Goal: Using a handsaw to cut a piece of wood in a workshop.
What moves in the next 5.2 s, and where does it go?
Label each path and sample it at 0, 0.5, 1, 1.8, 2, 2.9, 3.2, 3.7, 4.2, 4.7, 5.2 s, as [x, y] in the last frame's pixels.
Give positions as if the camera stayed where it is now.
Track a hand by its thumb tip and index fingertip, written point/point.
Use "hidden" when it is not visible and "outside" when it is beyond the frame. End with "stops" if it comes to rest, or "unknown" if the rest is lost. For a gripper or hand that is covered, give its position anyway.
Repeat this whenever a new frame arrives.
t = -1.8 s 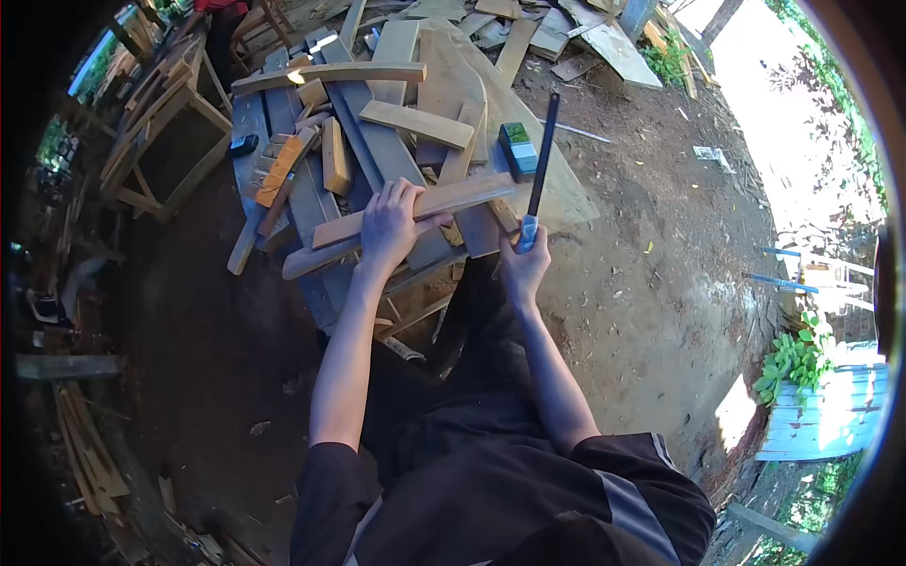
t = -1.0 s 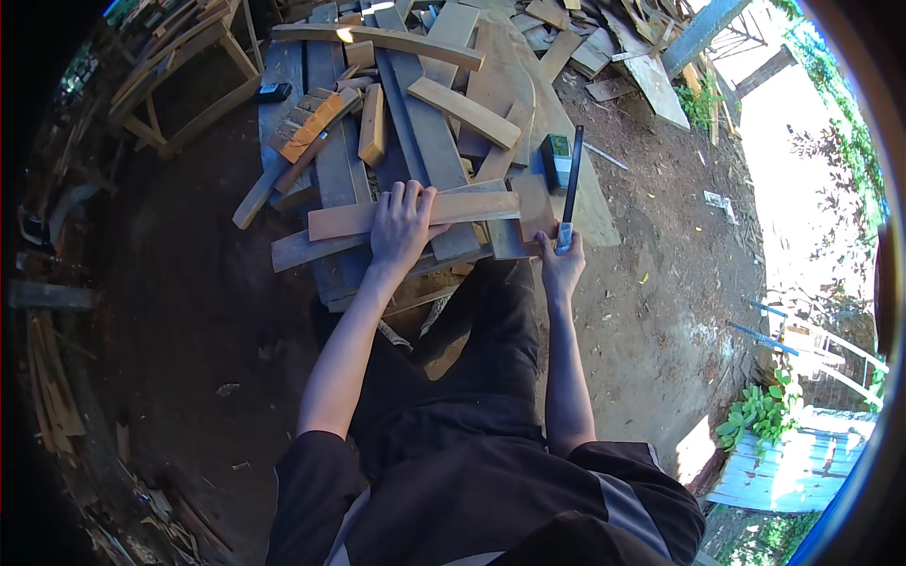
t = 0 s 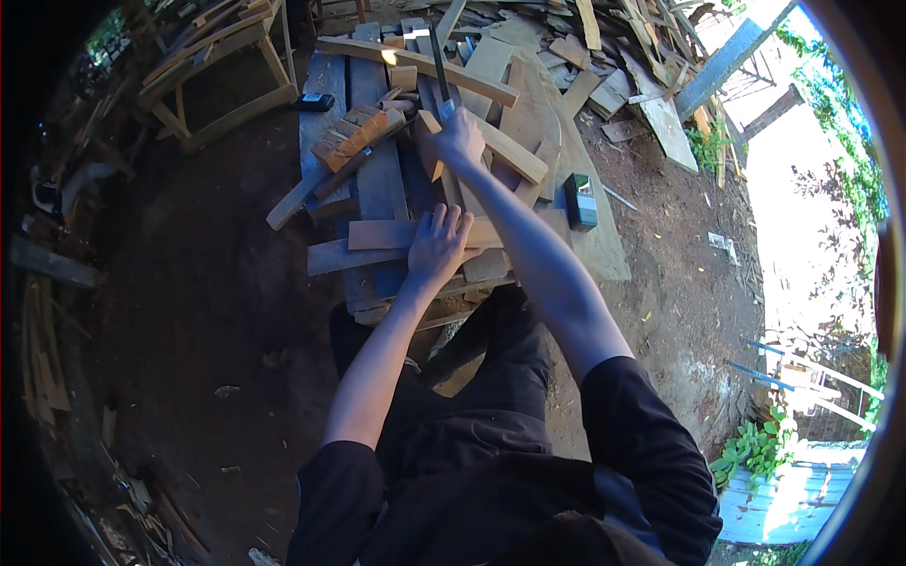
hacksaw blade with taped handle: [440, 74] [658, 179] [619, 210] [564, 190] [558, 185] [617, 166] [588, 133] [610, 127] [616, 234] [621, 238] [610, 218]
light wooden slat: [442, 232] [443, 235] [441, 235] [440, 234] [441, 234] [443, 232] [440, 234] [451, 230] [497, 236] stops
curved grey-brown wooden slat: [408, 248] [408, 248] [408, 248] [408, 248] [408, 248] [408, 248] [408, 248] [408, 248] [455, 241] stops
thick rectangular wooden block: [428, 144] [589, 200] [557, 239] [552, 231] [550, 228] [562, 241] stops
green and blue box: [580, 201] [580, 201] [580, 201] [580, 201] [580, 201] [580, 201] [575, 193] [581, 165] [572, 163] stops
left hand: [476, 249]/[466, 216] [471, 242]/[459, 213] [469, 241]/[458, 214] [470, 243]/[457, 215] [471, 243]/[458, 215] [470, 240]/[460, 212] [470, 241]/[456, 214] [478, 241]/[468, 209] [523, 251]/[511, 222] [531, 252]/[515, 221] [525, 248]/[519, 218]
right hand: [428, 135]/[452, 121] [606, 218]/[622, 227] [567, 252]/[587, 263] [537, 258]/[572, 243] [535, 256]/[571, 240] [571, 205]/[599, 211] [565, 187]/[593, 178] [583, 156]/[601, 169] [574, 262]/[573, 269] [583, 261]/[581, 262] [566, 257]/[572, 253]

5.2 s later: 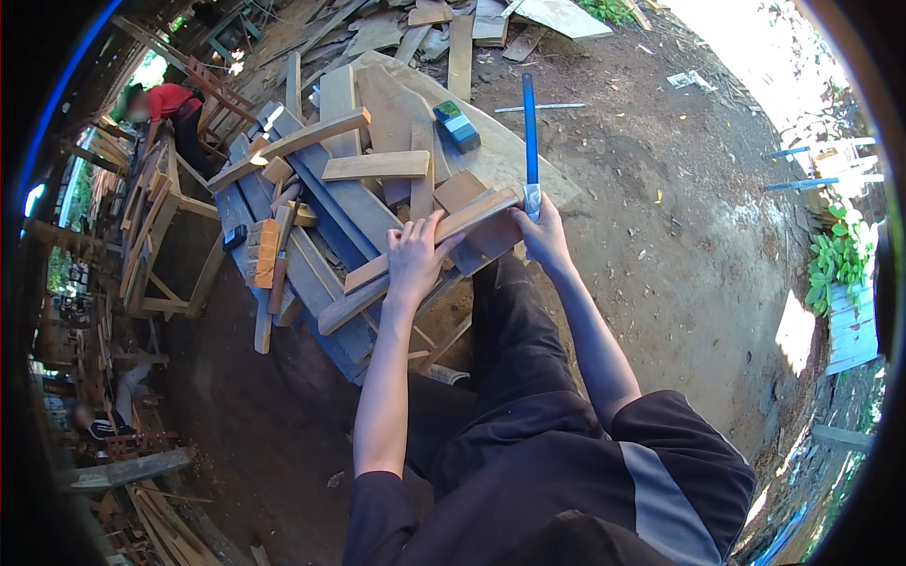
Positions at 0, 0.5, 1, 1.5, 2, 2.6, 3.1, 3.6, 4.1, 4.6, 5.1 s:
hacksaw blade with taped handle: [531, 146] [538, 148] [529, 178] [508, 170] [510, 169] [518, 176] stops
curved grey-brown wooden slat: [403, 266] [406, 265] [411, 264] [410, 265] [411, 271] [417, 268] [420, 267] [418, 269] [421, 270] stops
left hand: [460, 236]/[440, 212] [473, 214]/[469, 178] [487, 230]/[484, 195] [490, 228]/[487, 192] [496, 228]/[489, 194] [514, 211]/[489, 187] [515, 212]/[478, 192] [520, 216]/[479, 195] [519, 213]/[480, 193] stops
right hand: [514, 212]/[519, 204] [518, 209]/[520, 199] [567, 238]/[566, 208] [558, 224]/[533, 189] [568, 224]/[541, 189] [561, 221]/[560, 202] [560, 212]/[563, 209] [562, 212]/[569, 211] [579, 229]/[564, 198] [584, 246]/[564, 207] [570, 249]/[558, 218]

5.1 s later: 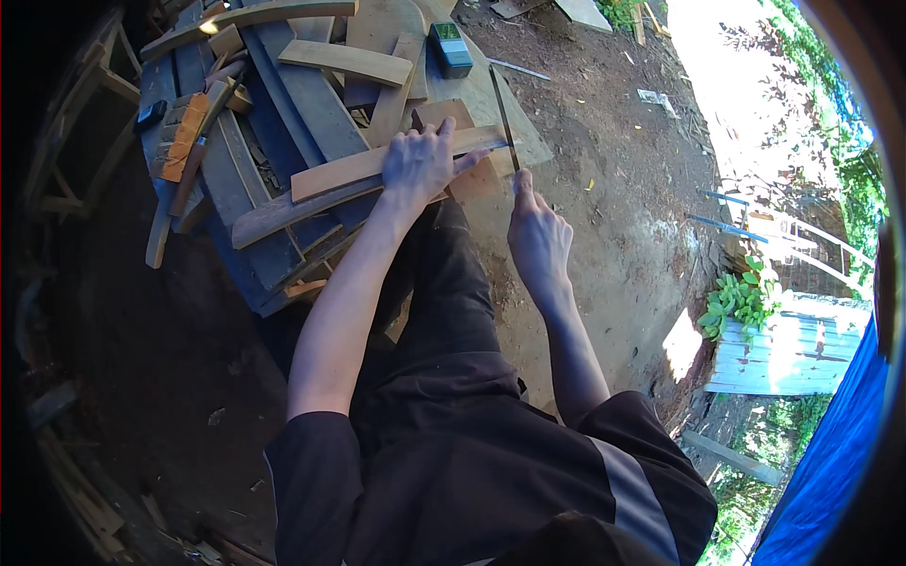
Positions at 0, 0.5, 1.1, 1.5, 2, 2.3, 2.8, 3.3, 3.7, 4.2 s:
hacksaw blade with taped handle: [505, 123] [512, 164] [507, 135] [510, 167] [501, 99] [507, 147] [501, 125] [507, 190] [499, 190] [498, 96]
right hand: [529, 210]/[527, 176] [513, 239]/[519, 240] [511, 206]/[518, 212] [513, 237]/[519, 242] [511, 167]/[515, 175] [513, 218]/[518, 224] [520, 191]/[524, 197] [512, 253]/[516, 257] [495, 255]/[500, 260] [507, 162]/[510, 164]

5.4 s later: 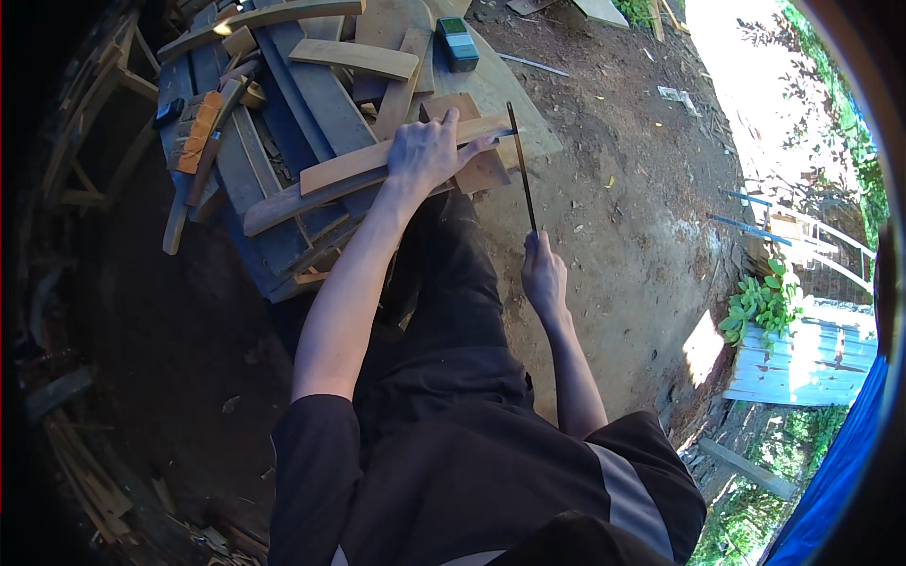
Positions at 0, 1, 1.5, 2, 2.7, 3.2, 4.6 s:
hacksaw blade with taped handle: [522, 171] [521, 132] [520, 178] [516, 114] [517, 117] [512, 100] [533, 185]
left hand: [491, 143]/[448, 112] [492, 149]/[463, 122] stops
right hand: [531, 240]/[536, 244] [521, 201]/[526, 204] [516, 241]/[521, 242] [519, 186]/[524, 189] [522, 189]/[527, 190] [523, 168]/[529, 170] [530, 244]/[536, 243]

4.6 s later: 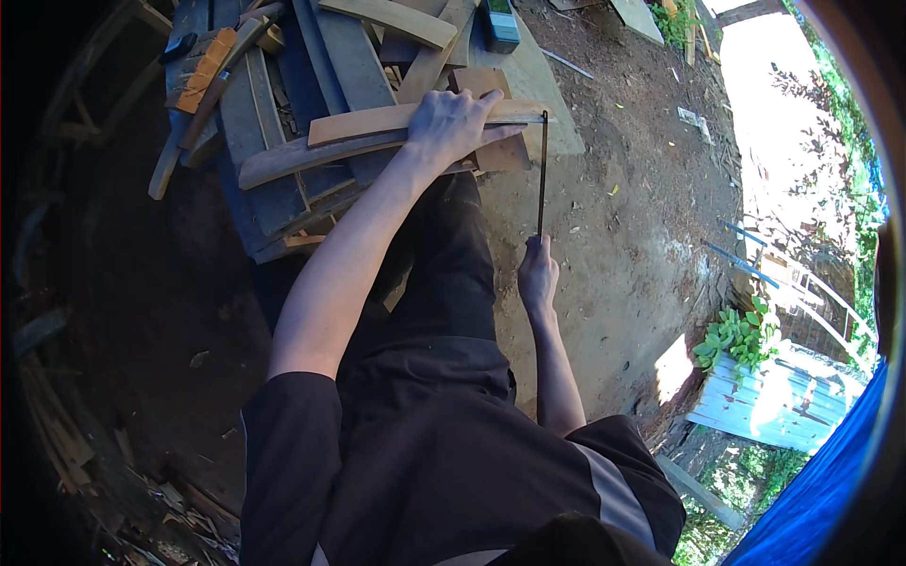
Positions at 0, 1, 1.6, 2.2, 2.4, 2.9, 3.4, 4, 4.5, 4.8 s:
hacksaw blade with taped handle: [542, 178] [545, 176] [540, 108] [547, 165] [542, 161] [534, 99] [536, 110] [550, 250] [538, 99] [545, 87]
right hand: [530, 237]/[535, 237] [529, 235]/[531, 234] [526, 182]/[530, 182] [535, 226]/[538, 227] [532, 221]/[535, 223] [532, 171]/[535, 172] [520, 172]/[524, 173] [528, 287]/[528, 288] [532, 171]/[534, 175] [534, 158]/[536, 161]

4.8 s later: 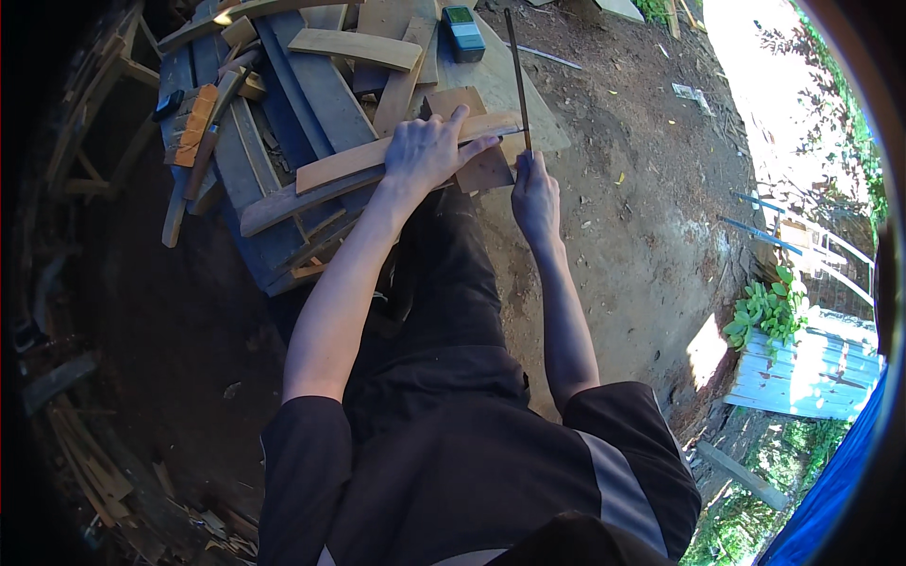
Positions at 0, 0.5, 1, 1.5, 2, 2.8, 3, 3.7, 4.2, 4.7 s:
hacksaw blade with taped handle: [521, 88] [525, 91] [518, 100] [524, 100] [533, 103] [532, 103] [524, 106] [531, 125] [523, 123] [528, 186]
right hand: [522, 160]/[526, 163] [525, 165]/[528, 167] [520, 174]/[521, 174] [518, 173]/[520, 172] [518, 178]/[517, 172] [518, 178]/[519, 175] [518, 182]/[519, 177] [510, 193]/[515, 184] [519, 195]/[522, 195] [515, 240]/[520, 243]

